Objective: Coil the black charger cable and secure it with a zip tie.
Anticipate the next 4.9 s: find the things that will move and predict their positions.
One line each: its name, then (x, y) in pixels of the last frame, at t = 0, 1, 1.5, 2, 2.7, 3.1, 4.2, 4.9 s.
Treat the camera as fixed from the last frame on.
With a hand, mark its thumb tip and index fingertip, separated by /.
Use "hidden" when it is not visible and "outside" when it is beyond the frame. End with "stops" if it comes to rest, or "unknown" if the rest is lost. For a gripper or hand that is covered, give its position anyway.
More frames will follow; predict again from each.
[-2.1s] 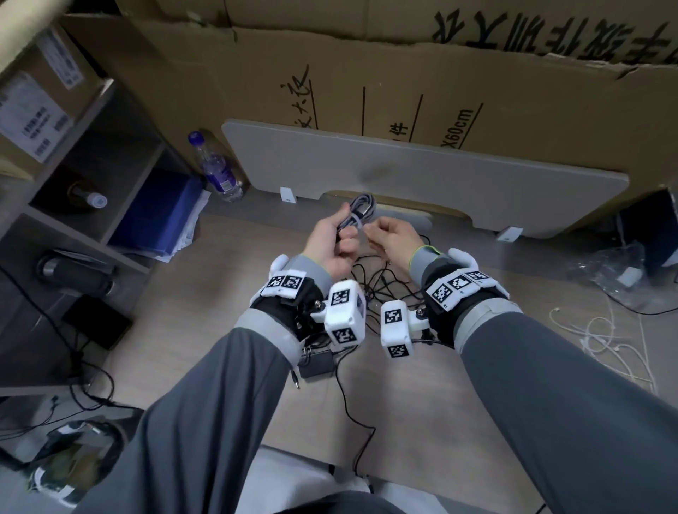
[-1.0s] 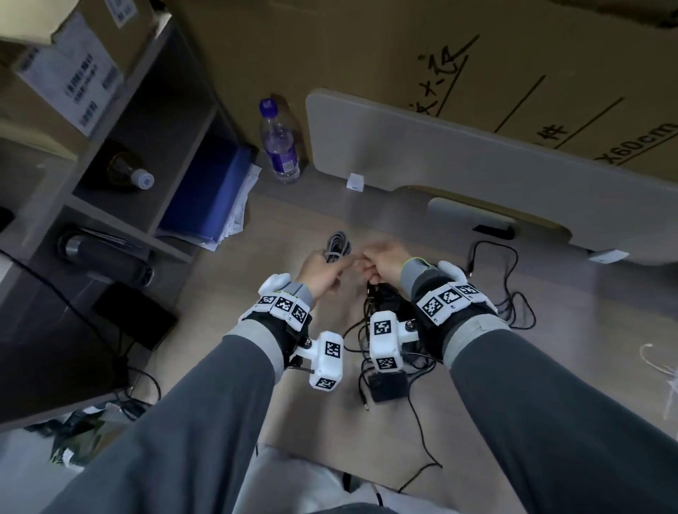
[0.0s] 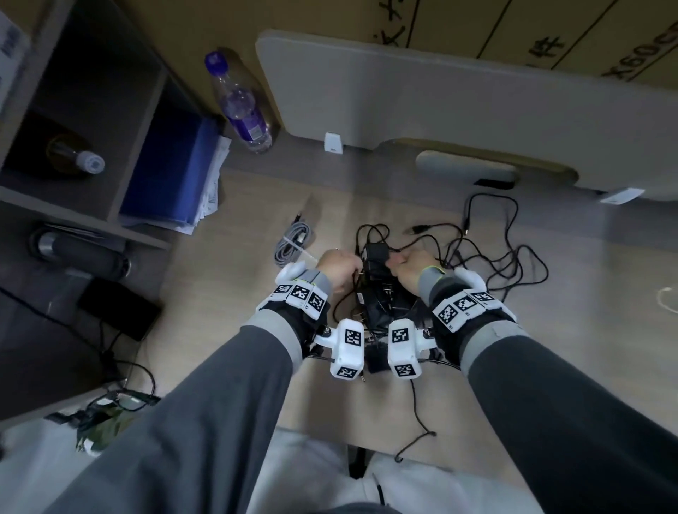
black charger with cable: (375, 258) (407, 267) (422, 234) (414, 218) (426, 239) (422, 222) (459, 225) (437, 242)
left hand: (356, 266)/(359, 265) (403, 257)/(408, 253) (415, 212)/(401, 228) (410, 183)/(420, 195) (427, 204)/(450, 222) (421, 169)/(439, 190) (454, 208)/(458, 256) (428, 220)/(434, 250)
right hand: (394, 261)/(394, 268) (419, 225)/(414, 243) (426, 222)/(419, 244) (458, 242)/(471, 276) (459, 209)/(443, 200) (450, 269)/(435, 288) (468, 231)/(473, 260) (466, 237)/(476, 263)

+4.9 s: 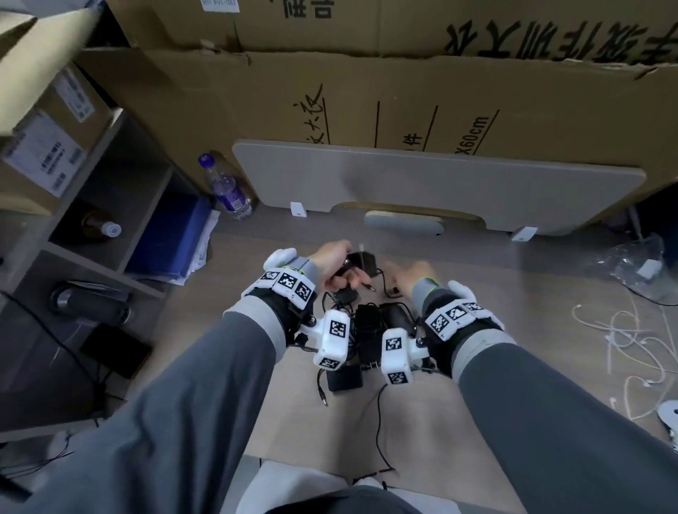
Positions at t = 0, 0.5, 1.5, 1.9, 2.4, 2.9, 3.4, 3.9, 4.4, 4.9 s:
black charger with cable: (358, 267) (347, 252) (367, 280) (367, 280) (378, 273) (374, 278) (384, 270) (389, 264) (417, 290) (502, 325)
left hand: (346, 250)/(357, 274) (344, 216)/(361, 247) (367, 269)/(370, 281) (364, 265)/(367, 275) (364, 248)/(373, 260) (374, 247)/(373, 247) (375, 258)/(381, 263) (391, 242)/(385, 256) (432, 271)/(426, 284) (524, 308)/(524, 320)
right hand: (382, 264)/(395, 284) (361, 278)/(365, 296) (368, 264)/(352, 247) (373, 264)/(360, 258) (385, 260)/(381, 254) (375, 262)/(375, 263) (385, 254)/(386, 256) (383, 257)/(379, 252) (425, 256)/(424, 267) (521, 293)/(523, 304)

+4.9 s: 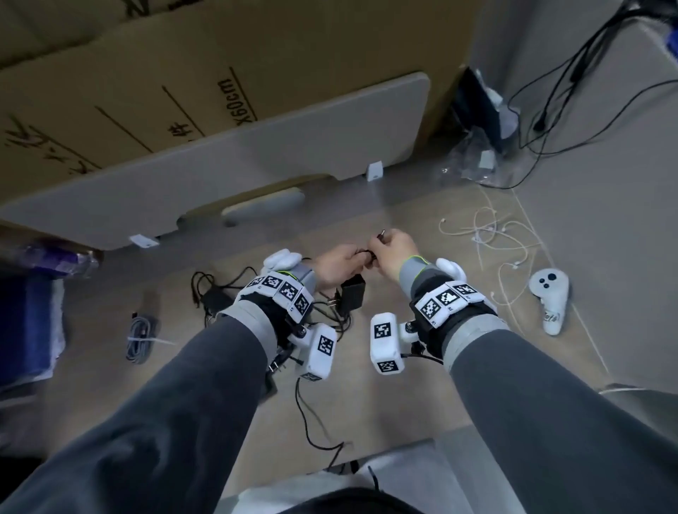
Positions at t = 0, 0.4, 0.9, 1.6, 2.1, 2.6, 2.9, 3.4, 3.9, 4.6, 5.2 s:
black charger with cable: (356, 281) (406, 255) (400, 247) (374, 271) (261, 294) (192, 296) (204, 294) (222, 297) (212, 300) (209, 304) (219, 304)
white zip tie: hidden (461, 224) (446, 229) (399, 231) (258, 274) (194, 289) (192, 289) (202, 287) (192, 293) (190, 298) (198, 297)
left hand: (367, 257)/(367, 270) (408, 228)/(411, 243) (404, 222)/(403, 238) (374, 241)/(377, 249) (253, 268)/(264, 275) (176, 272)/(176, 280) (183, 267)/(192, 272) (205, 280)/(211, 277) (194, 282)/(198, 281) (190, 286)/(194, 286) (199, 287)/(203, 285)
right hand: (365, 241)/(371, 251) (433, 219)/(424, 226) (437, 250)/(441, 241) (396, 232)/(398, 242) (267, 278)/(275, 273) (210, 292)/(214, 291) (224, 278)/(211, 283) (238, 275)/(211, 268) (228, 282)/(203, 275) (228, 287)/(202, 282) (233, 286)/(214, 278)

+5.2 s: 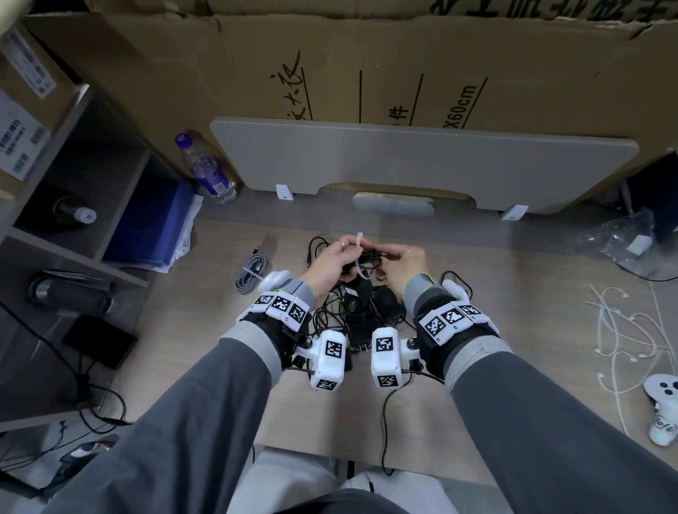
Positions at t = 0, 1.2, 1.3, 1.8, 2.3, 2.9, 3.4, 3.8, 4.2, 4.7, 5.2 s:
black charger with cable: (364, 271) (361, 270) (363, 269) (364, 267) (361, 266) (361, 268) (359, 271) (360, 267) (359, 271) (355, 285) (349, 280)
white zip tie: (358, 258) (355, 257) (356, 257) (355, 256) (355, 257) (355, 259) (355, 262) (353, 259) (354, 255) (358, 273) (352, 249)
left hand: (359, 249)/(369, 249) (356, 246)/(367, 245) (357, 247)/(369, 245) (356, 240)/(366, 244) (353, 241)/(360, 235) (358, 244)/(364, 243) (355, 247)/(362, 246) (353, 244)/(362, 242) (358, 245)/(360, 246) (362, 258)/(360, 255) (350, 261)/(353, 263)
right hand: (376, 261)/(366, 248) (371, 259)/(361, 244) (371, 259)/(361, 244) (370, 256)/(362, 240) (372, 253)/(362, 238) (371, 245)/(367, 246) (367, 248)/(367, 243) (372, 256)/(370, 243) (384, 237)/(373, 234) (355, 244)/(360, 242) (355, 216)/(356, 222)

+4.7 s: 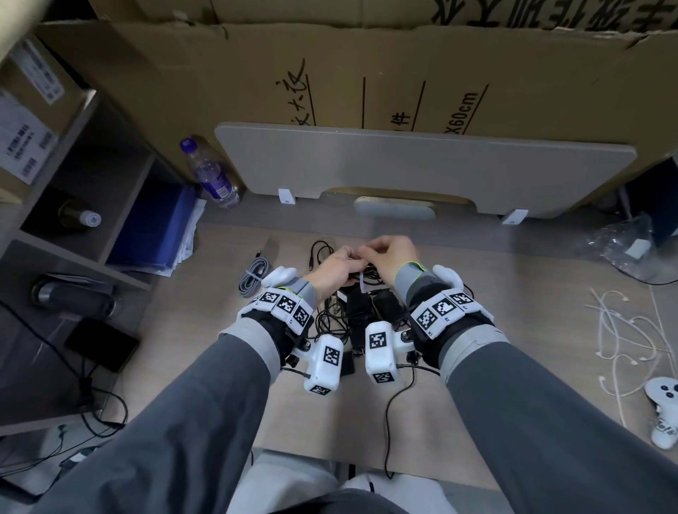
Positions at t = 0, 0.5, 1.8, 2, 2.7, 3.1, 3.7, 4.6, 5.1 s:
black charger with cable: (358, 288) (353, 283) (328, 252) (327, 250) (331, 251) (325, 249) (332, 265) (335, 276) (300, 269)
white zip tie: (361, 277) (355, 253) (333, 241) (336, 234) (362, 204) (352, 194) (362, 226) (370, 239) (324, 228)
left hand: (365, 261)/(364, 258) (353, 264)/(356, 267) (322, 230)/(322, 234) (325, 226)/(328, 229) (328, 221)/(333, 226) (319, 218)/(328, 224) (322, 236)/(336, 234) (328, 252)/(328, 254) (288, 243)/(296, 247)
right hand: (358, 247)/(363, 245) (359, 220)/(360, 225) (341, 242)/(348, 264) (349, 234)/(352, 255) (345, 249)/(346, 245) (331, 256)/(334, 252) (334, 256)/(334, 257) (340, 258)/(339, 262) (300, 261)/(300, 256)

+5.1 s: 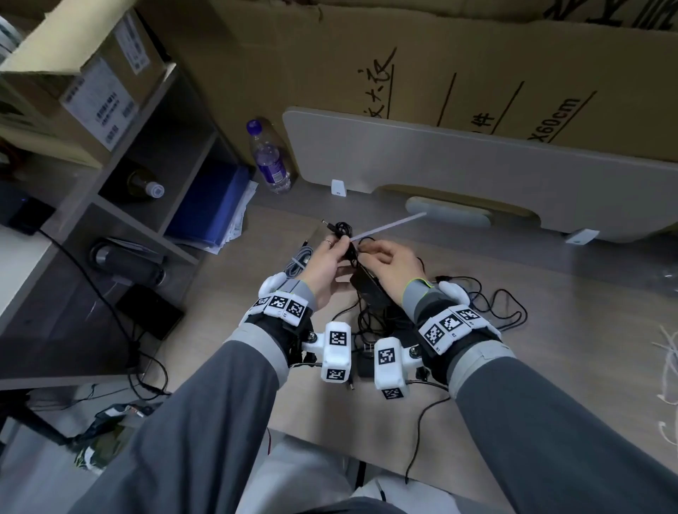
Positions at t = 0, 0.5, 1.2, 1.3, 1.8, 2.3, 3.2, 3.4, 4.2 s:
black charger with cable: (358, 265) (330, 281) (330, 237) stops
white zip tie: (387, 226) (354, 257) (349, 234) stops
second black charger with cable: hidden (381, 272) (381, 272) (377, 270) (361, 288) (355, 295) (359, 263) (372, 290) (369, 292)
left hand: (349, 237)/(355, 243) (323, 261)/(326, 258) (347, 265)/(351, 264) (351, 264)/(355, 265) (367, 252)/(373, 260) (370, 245)/(373, 259) (394, 213)/(395, 243) (385, 213)/(398, 252) (396, 227)/(409, 251)
right hand: (359, 257)/(359, 252) (319, 271)/(330, 283) (358, 290)/(360, 276) (359, 278)/(358, 271) (382, 266)/(379, 254) (410, 255)/(407, 274) (374, 260)/(377, 271) (384, 230)/(399, 247) (407, 214)/(413, 219)

